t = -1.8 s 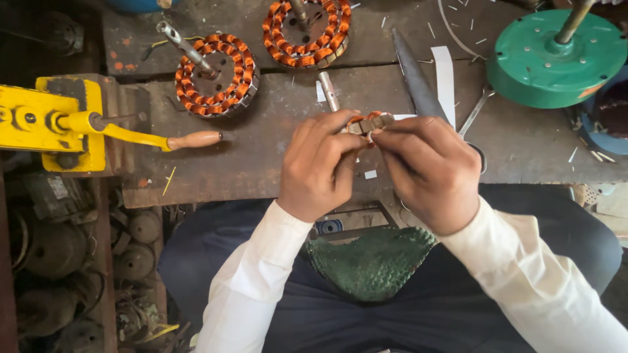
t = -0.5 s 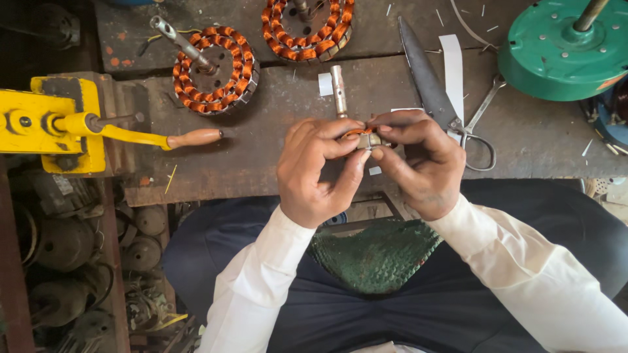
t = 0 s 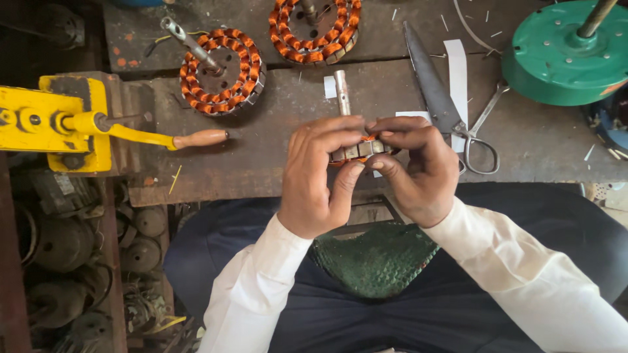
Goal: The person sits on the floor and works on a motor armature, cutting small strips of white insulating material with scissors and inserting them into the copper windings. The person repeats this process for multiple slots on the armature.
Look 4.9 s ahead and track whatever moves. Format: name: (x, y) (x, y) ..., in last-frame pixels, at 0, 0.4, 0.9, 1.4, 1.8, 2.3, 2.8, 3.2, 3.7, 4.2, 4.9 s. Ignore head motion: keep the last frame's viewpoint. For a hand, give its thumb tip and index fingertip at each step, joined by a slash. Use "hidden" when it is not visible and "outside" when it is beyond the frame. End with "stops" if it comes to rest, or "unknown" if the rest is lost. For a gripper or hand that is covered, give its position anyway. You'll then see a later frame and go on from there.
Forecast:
copper-wound motor armature with shaft: (361, 150) (357, 166) (366, 149) (375, 147) (371, 147) (361, 133) (358, 127) (350, 118) (356, 134) stops
large metal scissors: (446, 110) (446, 110) (446, 110) (446, 110) (446, 110) (446, 110) (446, 110) (446, 110) (456, 123) outside (444, 202)
short white insulating paper strip: (412, 116) (412, 116) (412, 116) (412, 116) (412, 116) (412, 116) (412, 116) (412, 116) (412, 116) (394, 106) (355, 85)
left hand: (364, 160)/(352, 137) (370, 175)/(344, 154) (382, 167)/(356, 131) (380, 163)/(370, 127) (373, 161)/(363, 132) (370, 143)/(358, 117) (368, 136)/(355, 108) (337, 100)/(332, 77) (423, 157)/(431, 143) (426, 140)/(430, 121) (349, 99)/(354, 68)
right hand: (371, 161)/(392, 141) (385, 160)/(398, 157) (393, 147)/(409, 131) (398, 164)/(396, 127) (389, 167)/(388, 130) (389, 141)/(397, 127) (387, 135)/(381, 126) (446, 110)/(445, 91) (452, 160)/(472, 103) (557, 144)/(600, 71) (451, 230)/(403, 168)

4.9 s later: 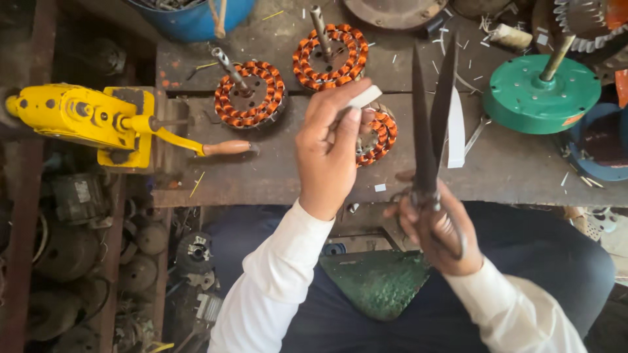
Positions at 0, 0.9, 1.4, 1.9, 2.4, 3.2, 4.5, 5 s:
large metal scissors: (428, 167) (443, 189) (444, 195) (446, 193) (447, 195) (447, 199) (448, 197) (444, 194)
short white insulating paper strip: (364, 98) (457, 132) (457, 139) (457, 137) (455, 140) (454, 142) (431, 146) (435, 143)
left hand: (359, 108)/(364, 84) (424, 138)/(423, 122) (428, 147)/(428, 132) (432, 150)/(433, 135) (429, 150)/(427, 135) (428, 154)/(426, 139) (425, 149)/(427, 135) (424, 151)/(420, 134)
right hand: (440, 216)/(402, 173) (409, 246)/(411, 195) (414, 245)/(414, 199) (418, 241)/(419, 197) (416, 245)/(414, 199) stops

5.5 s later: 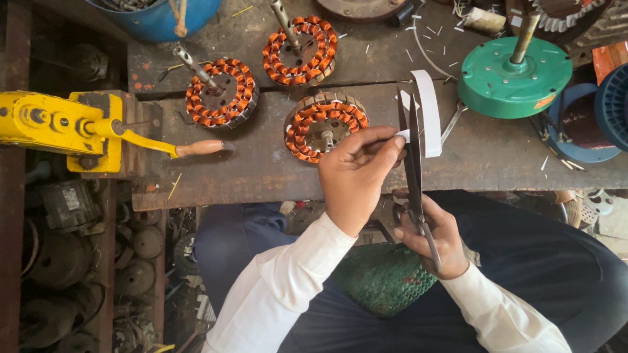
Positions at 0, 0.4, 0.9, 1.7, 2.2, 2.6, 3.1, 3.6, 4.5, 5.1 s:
large metal scissors: (415, 184) (414, 182) (426, 129) (402, 118) stops
short white insulating paper strip: (403, 135) (401, 136) (404, 149) (383, 164) (370, 155) (371, 152) (370, 140) (377, 169) (361, 167) (368, 155)
left hand: (395, 143)/(394, 130) (396, 145)/(393, 132) (401, 156)/(395, 134) (373, 164)/(378, 152) (362, 154)/(365, 151) (362, 152)/(363, 146) (368, 156)/(361, 135) (367, 172)/(370, 162) (357, 167)/(359, 157) (321, 132)/(300, 97)
right hand: (398, 236)/(396, 194) (396, 229)/(399, 188) (425, 163)/(451, 140) (388, 160)/(390, 155) (374, 167)/(381, 152) (373, 164)/(378, 149) (383, 153)/(372, 140) (379, 176)/(381, 171) (363, 175)/(366, 160) (378, 158)/(380, 153)

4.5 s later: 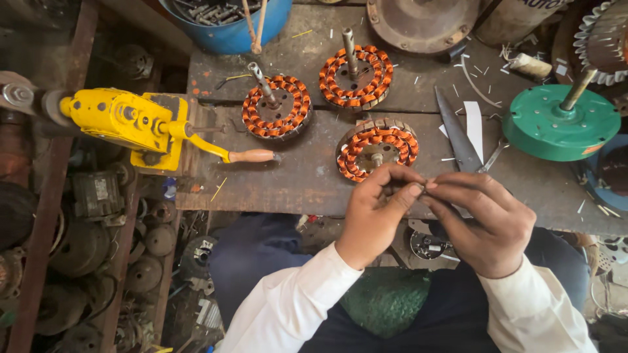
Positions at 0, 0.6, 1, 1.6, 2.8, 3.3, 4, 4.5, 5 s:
copper-wound motor armature with shaft: (377, 151) (388, 149) (404, 166) (407, 167) (412, 172) (415, 174) (418, 176) (420, 175) (423, 174)
short white insulating paper strip: (425, 189) (432, 178) (424, 177) (423, 177) (425, 178) (429, 180) (435, 182) (435, 179) (438, 177)
left hand: (420, 188)/(419, 179) (382, 149)/(368, 114) (385, 185)/(404, 173) (390, 182)/(404, 172) (399, 194)/(418, 179) (409, 192)/(422, 182) (423, 195)/(427, 185) (423, 196)/(428, 185) (419, 195)/(431, 180)
right hand: (428, 197)/(437, 184) (440, 183)/(447, 178) (428, 185)/(435, 178) (426, 179)/(433, 179) (431, 191)/(433, 179) (435, 193)/(436, 180) (440, 194)/(440, 182) (439, 189)/(443, 179) (444, 181)/(444, 175)

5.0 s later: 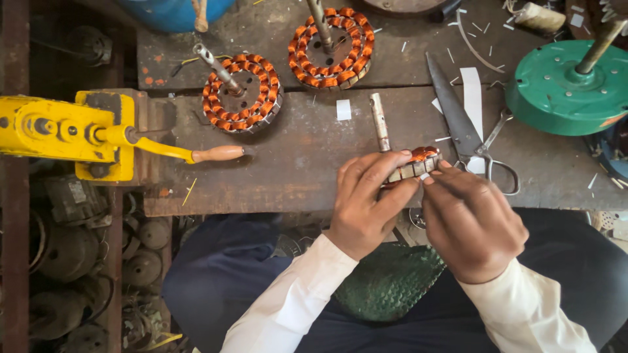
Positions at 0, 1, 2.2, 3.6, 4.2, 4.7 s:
copper-wound motor armature with shaft: (408, 169) (407, 166) (407, 159) (388, 184) (385, 193) (388, 189)
left hand: (404, 194)/(416, 179) (399, 185)/(412, 176) (393, 172)/(391, 166) (396, 203)/(369, 187) (397, 215)/(373, 207) (402, 209)/(382, 194)
right hand: (431, 180)/(430, 175) (434, 182)/(427, 171) (431, 173)/(433, 157) (402, 192)/(419, 173) (402, 206)/(416, 193) (404, 201)/(419, 183)

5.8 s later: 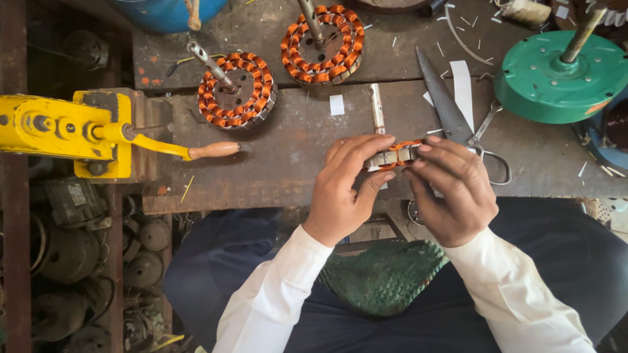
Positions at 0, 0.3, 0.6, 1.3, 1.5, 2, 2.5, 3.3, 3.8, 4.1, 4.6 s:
copper-wound motor armature with shaft: (392, 157) (389, 156) (383, 150) (380, 155) (378, 155) (373, 157) (372, 143) (357, 129) (341, 131) (348, 143) (349, 148)
large metal scissors: (455, 124) (455, 124) (455, 124) (455, 124) (455, 124) (455, 124) (455, 124) (455, 124) (461, 131) (523, 136) outside
left hand: (392, 173)/(387, 138) (390, 169)/(378, 132) (379, 160)/(359, 118) (359, 147)/(369, 134) (375, 156)/(378, 133) (375, 170)/(385, 136) (373, 154)/(364, 141) (345, 122)/(332, 107) (326, 119)/(313, 102) (335, 123)/(323, 106) (496, 173)/(476, 147)
right hand: (408, 168)/(416, 164) (403, 172)/(413, 161) (396, 178)/(405, 162) (408, 175)/(411, 162) (400, 169)/(401, 160) (392, 169)/(398, 161) (388, 159)/(395, 149) (451, 140)/(460, 121) (463, 171)/(478, 134) (514, 174)/(541, 117) outside/(598, 135)

